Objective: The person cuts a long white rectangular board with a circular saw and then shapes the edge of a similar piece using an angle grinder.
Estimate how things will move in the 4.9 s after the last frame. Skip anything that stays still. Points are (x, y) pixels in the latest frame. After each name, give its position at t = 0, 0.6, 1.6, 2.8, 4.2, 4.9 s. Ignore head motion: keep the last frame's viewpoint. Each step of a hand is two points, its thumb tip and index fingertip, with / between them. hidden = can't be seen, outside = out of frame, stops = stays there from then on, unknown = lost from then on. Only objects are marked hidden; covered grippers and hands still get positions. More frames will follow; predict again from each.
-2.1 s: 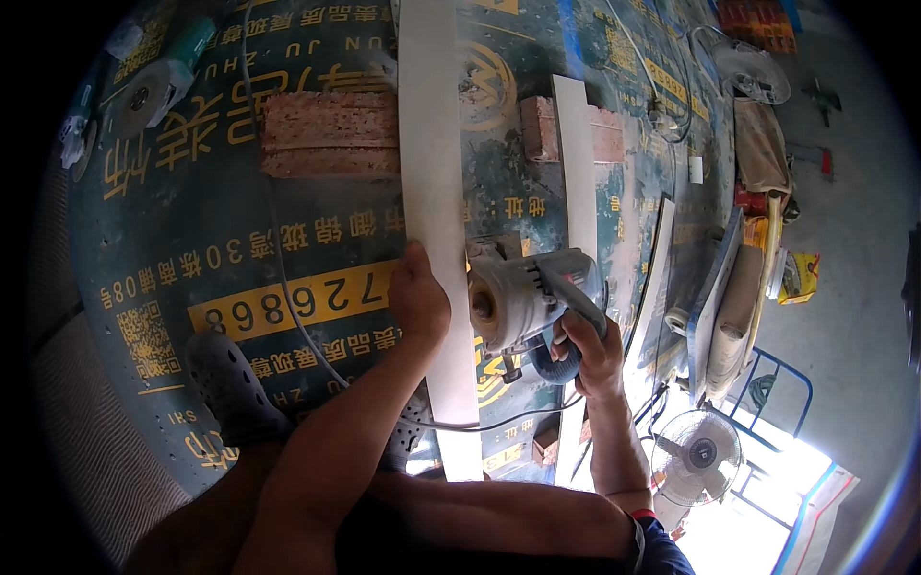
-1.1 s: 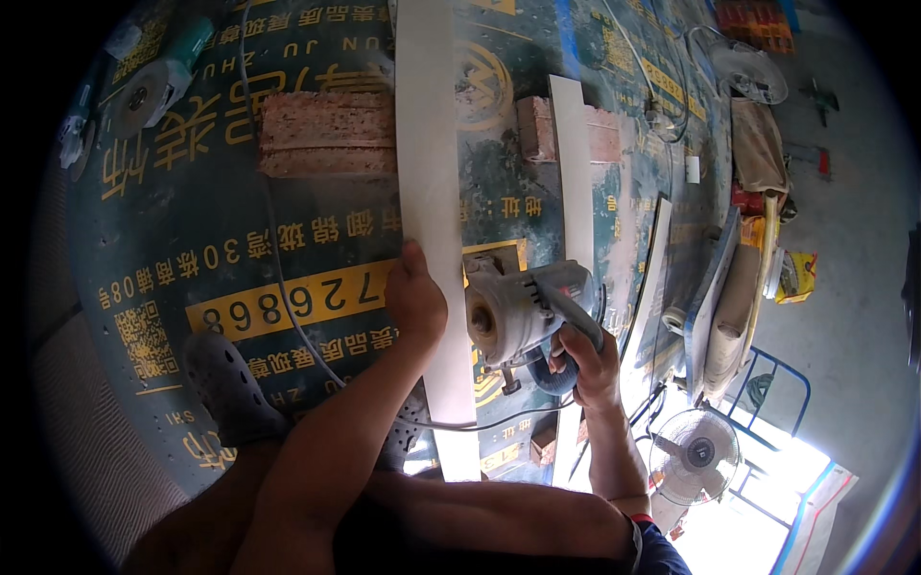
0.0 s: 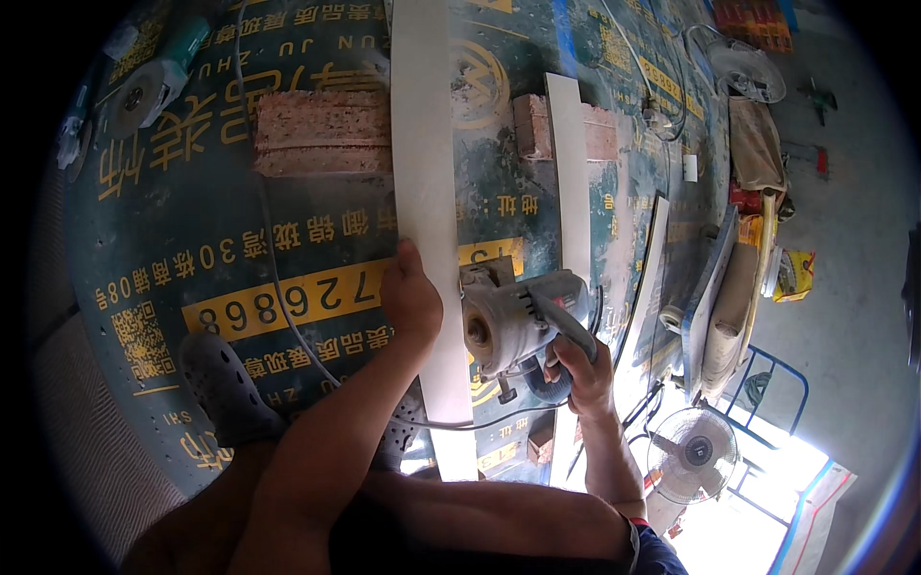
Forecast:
handheld circular saw: (522, 321) hidden (525, 337) (610, 335) (546, 201) (526, 181)
long wide white board: (427, 230) (426, 231) (423, 216) (368, 237) (402, 211) (418, 217)
left hand: (401, 242)/(419, 255) (398, 243)/(420, 255) (398, 243)/(412, 249) (388, 230)/(369, 212) (399, 287)/(420, 284) (410, 287)/(426, 288)

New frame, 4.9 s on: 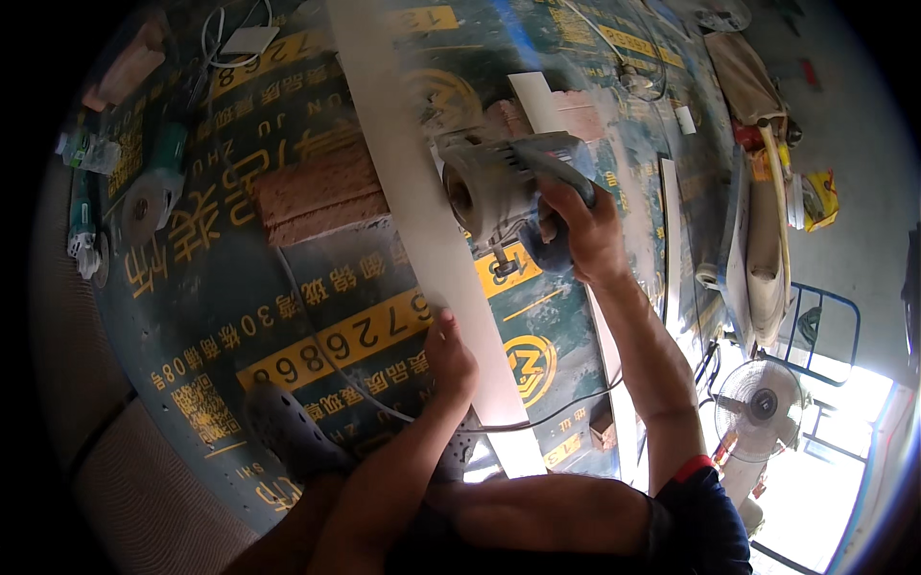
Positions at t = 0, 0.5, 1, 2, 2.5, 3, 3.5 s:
handheld circular saw: (512, 188) (509, 195) (513, 197) (516, 204) (514, 207) (517, 214) (519, 220)
right hand: (544, 186)/(538, 196) (547, 188)/(538, 198) (551, 191)/(542, 203) (554, 194)/(550, 211) (552, 198)/(550, 218) unknown

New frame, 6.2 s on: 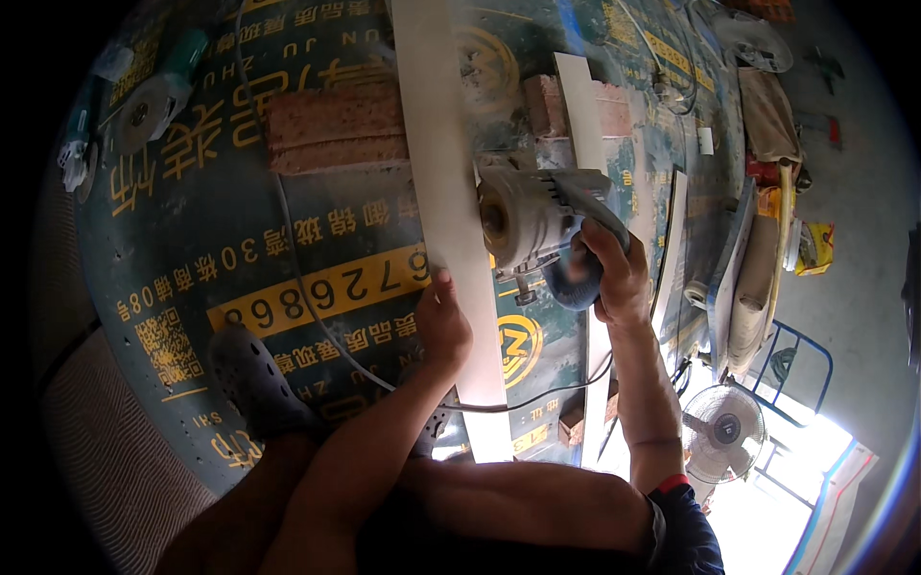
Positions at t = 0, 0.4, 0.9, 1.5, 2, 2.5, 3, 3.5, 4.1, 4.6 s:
handheld circular saw: (544, 218) (543, 221) (544, 227) (546, 235) (546, 243) (547, 250) (548, 255) (547, 258) (548, 264) (550, 268)
right hand: (589, 225)/(578, 235) (590, 228)/(580, 237) (590, 234)/(579, 243) (594, 243)/(585, 259) (591, 252)/(583, 264) (594, 258)/(584, 271) (593, 262)/(579, 264) (593, 266)/(581, 276) (593, 272)/(580, 281) (592, 279)/(578, 284)

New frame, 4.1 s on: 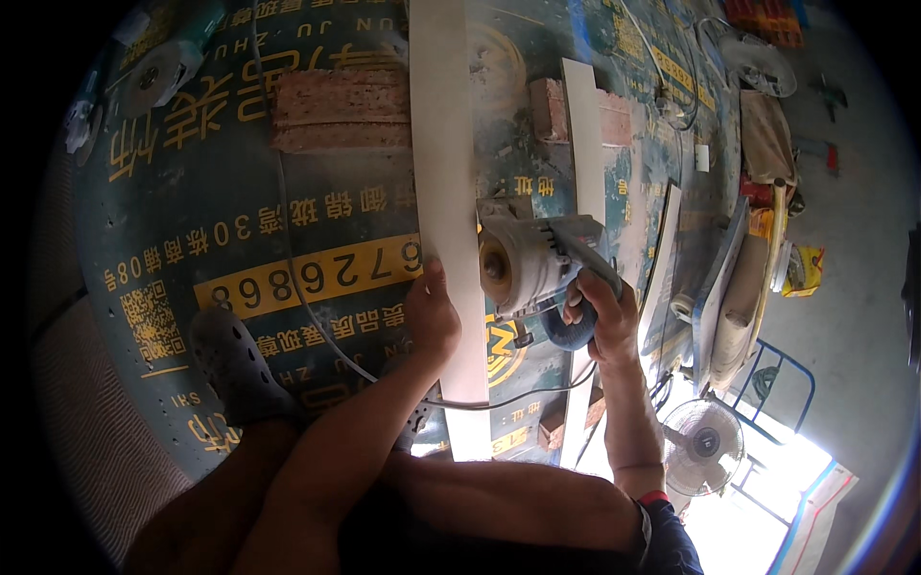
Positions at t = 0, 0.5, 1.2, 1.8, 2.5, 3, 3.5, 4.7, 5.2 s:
handheld circular saw: (541, 263) (543, 267) (541, 274) (541, 280) (542, 288) (543, 293) (542, 297) (542, 298) (542, 308)
right hand: (585, 274)/(572, 283) (583, 281)/(569, 286) (585, 286)/(576, 300) (584, 292)/(574, 303) (585, 302)/(575, 311) (584, 311)/(573, 319) (584, 318)/(573, 329) (585, 324)/(571, 333) (585, 330)/(574, 333)

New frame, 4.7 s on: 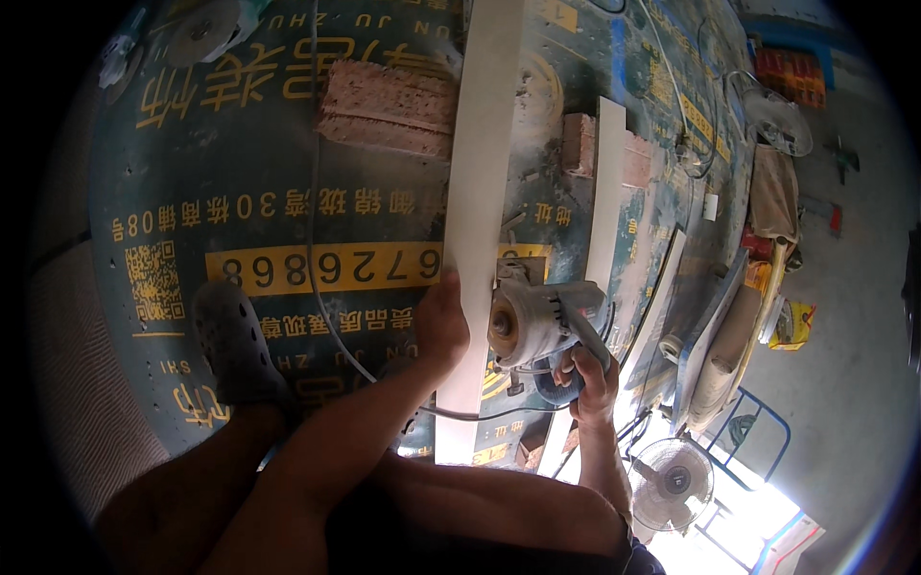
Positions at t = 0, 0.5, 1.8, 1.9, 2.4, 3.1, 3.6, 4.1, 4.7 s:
handheld circular saw: (545, 322) (543, 332) (594, 297) (599, 293) (597, 271) (590, 138) (578, 109) (569, 113) (568, 118)
long wide white board: (473, 226) (471, 229) (440, 205) (447, 193) (427, 221) (440, 192) (451, 193) stops
left hand: (448, 276)/(459, 284) (450, 281)/(456, 284) (432, 296)/(428, 310) (437, 262)/(431, 279) (418, 318)/(420, 317) (422, 324)/(433, 329) (425, 328)/(440, 341) (426, 332)/(438, 348) (424, 331)/(434, 351)
right hand: (583, 352)/(568, 359) (581, 357)/(569, 360) (633, 337)/(614, 340) (640, 333)/(619, 334) (635, 301)/(616, 298) (621, 151)/(608, 158) (612, 113)/(603, 120) (609, 114)/(596, 124) (608, 119)/(597, 134)

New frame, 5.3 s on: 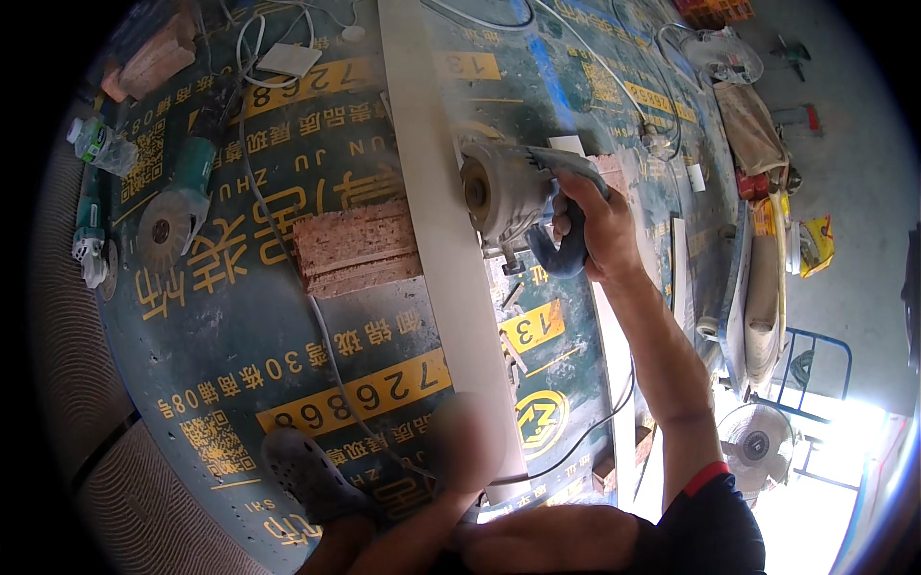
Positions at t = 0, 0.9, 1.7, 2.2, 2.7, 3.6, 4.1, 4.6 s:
handheld circular saw: (528, 191) (528, 200) (532, 206) (534, 212) (533, 217) (537, 229) (538, 236) (539, 241)
left hand: (468, 414)/(485, 425) (469, 412)/(489, 421) (478, 416)/(486, 419) (482, 413)/(486, 419) (477, 414)/(489, 417) (498, 422)/(483, 404) (467, 411)/(487, 426) (472, 408)/(483, 428)
right hand: (563, 175)/(558, 197) (569, 182)/(564, 201) (570, 190)/(564, 207) (569, 195)/(564, 212) (571, 203)/(559, 210) (573, 215)/(566, 230) (574, 222)/(568, 237) (576, 229)/(568, 245)

